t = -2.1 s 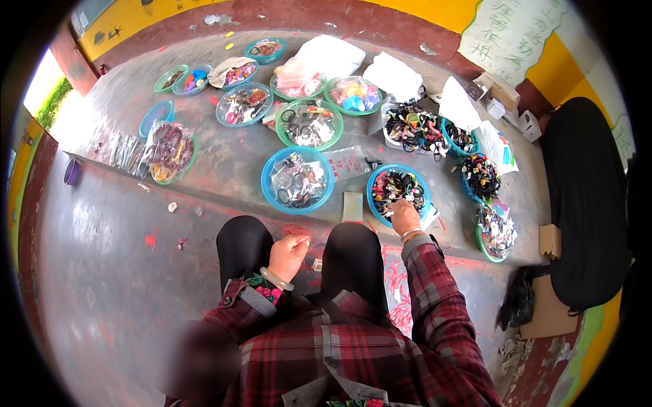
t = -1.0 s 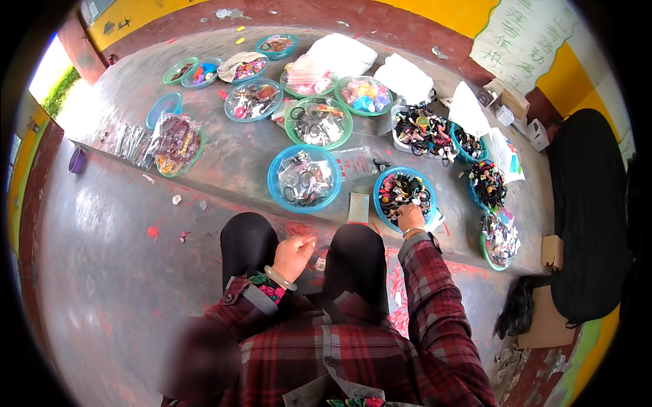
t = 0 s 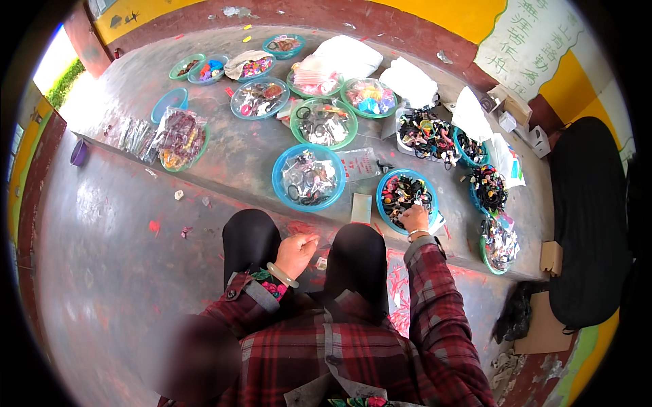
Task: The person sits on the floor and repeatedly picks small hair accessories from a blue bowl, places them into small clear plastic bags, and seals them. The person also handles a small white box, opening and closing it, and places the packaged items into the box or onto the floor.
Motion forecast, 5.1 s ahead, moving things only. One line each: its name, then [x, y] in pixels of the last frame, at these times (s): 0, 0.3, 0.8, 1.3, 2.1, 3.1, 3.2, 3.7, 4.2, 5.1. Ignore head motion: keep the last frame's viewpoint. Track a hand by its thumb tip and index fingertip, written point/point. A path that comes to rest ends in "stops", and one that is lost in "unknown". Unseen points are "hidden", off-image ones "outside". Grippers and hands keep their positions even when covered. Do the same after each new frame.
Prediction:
pale pink hair tie: hidden hidden hidden [421, 208] [426, 205] [323, 228] [316, 234] [331, 237] [329, 231] [332, 242]
small clear plastic bag: hidden hidden hidden hidden hidden [321, 241] [319, 244] [325, 245] [322, 246] [320, 258]
left hand: [314, 241]/[315, 237] [317, 241]/[318, 237] [316, 240]/[316, 237] [316, 240]/[317, 237] [318, 241]/[318, 237] [322, 240]/[324, 240] [322, 241]/[324, 240] [327, 243]/[330, 243] [319, 234]/[330, 232] [322, 239]/[335, 236]
right hand: [401, 218]/[403, 218] [422, 206]/[422, 206] [431, 201]/[432, 204] [419, 210]/[420, 208] [426, 203]/[426, 204] [331, 237]/[327, 225] [328, 242]/[320, 228] [335, 240]/[328, 228] [345, 243]/[345, 229] [343, 248]/[339, 245]

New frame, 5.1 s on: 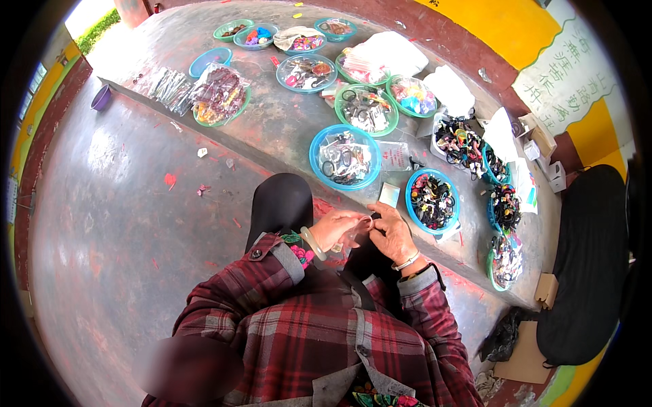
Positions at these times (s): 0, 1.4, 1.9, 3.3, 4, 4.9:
pale pink hair tie: [364, 223] [354, 235] [352, 226] [352, 227] hidden hidden
small clear plastic bag: [349, 236] [350, 235] [349, 227] [349, 226] [348, 210] [356, 220]
left hand: [356, 218]/[367, 218] [355, 216]/[368, 216] [349, 207]/[363, 207] [346, 206]/[354, 209] [346, 205]/[355, 205] [353, 215]/[361, 213]
right hand: [374, 231]/[370, 227] [364, 238]/[364, 228] [367, 224]/[370, 216] [364, 223]/[362, 227] [369, 221]/[370, 221] [379, 218]/[380, 208]

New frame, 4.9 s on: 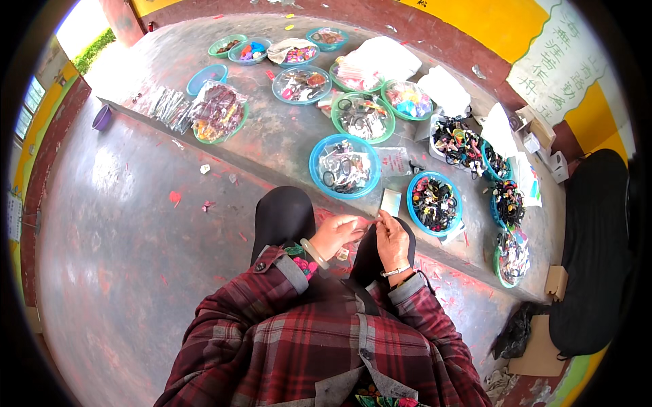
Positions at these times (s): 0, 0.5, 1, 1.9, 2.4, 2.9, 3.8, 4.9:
left hand: [355, 223]/[363, 220] [353, 220]/[361, 219] [354, 221]/[363, 222] [357, 231]/[364, 224] [358, 237]/[364, 230] [358, 237]/[362, 235] [358, 231]/[360, 228] [358, 230]/[362, 227]
right hand: [381, 224]/[381, 214] [377, 227]/[375, 220] [378, 224]/[376, 223] [366, 231]/[366, 225] [365, 234]/[368, 233] [365, 235]/[367, 232] [368, 231]/[367, 227] [380, 228]/[378, 228]

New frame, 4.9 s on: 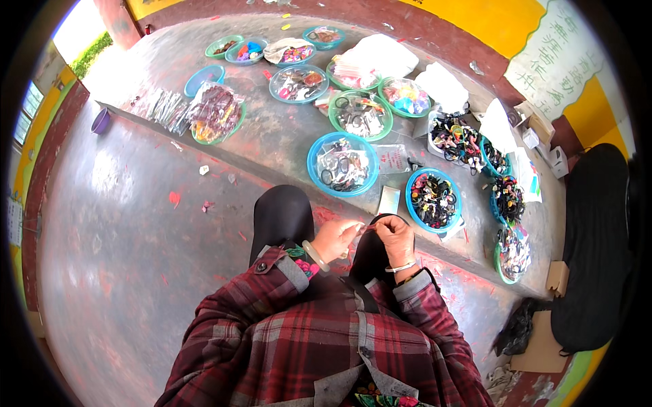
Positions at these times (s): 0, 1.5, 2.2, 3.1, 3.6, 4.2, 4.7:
pale pink hair tie: hidden [347, 231] [345, 230] [360, 237] [360, 243] stops
small clear plastic bag: [354, 233] [346, 231] [345, 229] [356, 236] [355, 243] stops
left hand: [356, 228]/[361, 225] [346, 219]/[353, 221] [345, 219]/[352, 221] [352, 222]/[359, 220] [355, 226]/[362, 227] [350, 225]/[360, 225] [355, 227]/[361, 229]
right hand: [378, 225]/[377, 226] [436, 279]/[439, 276] [435, 265]/[435, 251] [371, 229]/[370, 228] [373, 234]/[371, 227] [377, 236]/[373, 230] [375, 236]/[369, 234]

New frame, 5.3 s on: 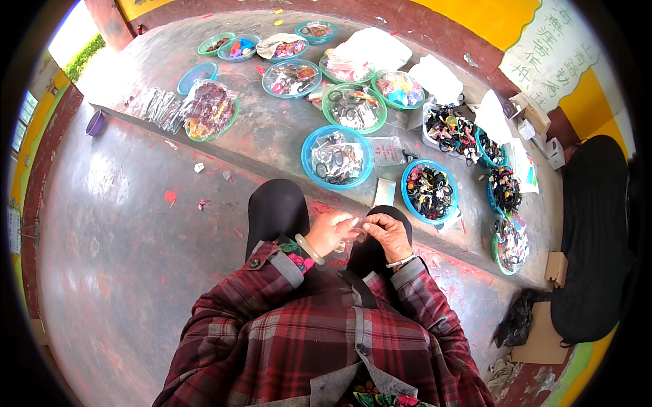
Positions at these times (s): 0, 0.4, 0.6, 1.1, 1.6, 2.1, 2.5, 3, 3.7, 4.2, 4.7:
pale pink hair tie: [358, 235] [358, 235] [357, 236] [359, 235] [361, 241] [355, 224] [350, 174] hidden hidden hidden hidden
small clear plastic bag: [354, 235] [355, 235] [353, 237] [357, 235] [358, 242] [352, 226] [347, 173] [340, 159] stops
stack of clear plastic bags: [385, 192] [385, 192] [385, 192] [385, 192] [385, 192] [385, 192] [385, 192] [385, 192] [383, 196] [383, 193] [362, 202]
left hand: [353, 220]/[358, 222] [353, 222]/[358, 224] [352, 219]/[359, 223] [353, 225]/[358, 225] [355, 233]/[356, 233] [349, 214]/[350, 217] [338, 161]/[339, 162] [322, 160]/[326, 160] [324, 197]/[329, 198] [331, 200]/[336, 201] [350, 188]/[366, 194]
right hand: [367, 227]/[366, 221] [366, 226]/[366, 227] [372, 226]/[370, 226] [373, 230]/[372, 230] [373, 234]/[373, 235] [387, 223]/[381, 221] [378, 227]/[375, 226] [392, 221]/[388, 220] [383, 211]/[384, 205] [394, 197]/[394, 202] [380, 220]/[383, 213]

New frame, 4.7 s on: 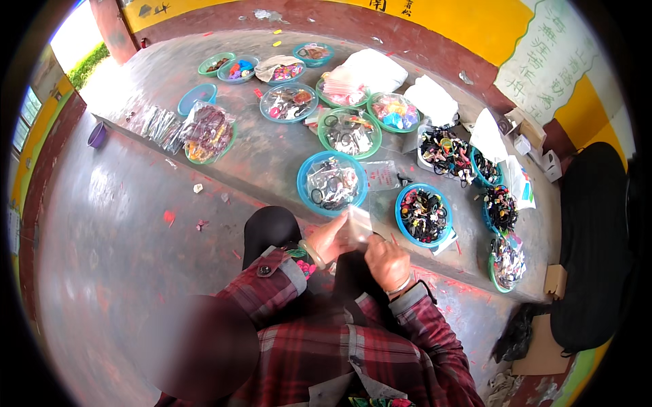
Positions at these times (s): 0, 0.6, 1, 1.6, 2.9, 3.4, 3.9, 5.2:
stack of clear plastic bags: [356, 228] [357, 256] [355, 259] [354, 262] [351, 268] stops
left hand: [344, 215]/[359, 220] [358, 255]/[369, 247] [358, 256]/[368, 251] [358, 259]/[368, 254] [356, 256]/[363, 254] stops
right hand: [373, 247]/[375, 240] [377, 249]/[384, 231] [376, 249]/[379, 235] [373, 248]/[376, 240] [369, 255]/[368, 241] [366, 260]/[364, 249] [369, 249]/[371, 247] [370, 251]/[370, 245]

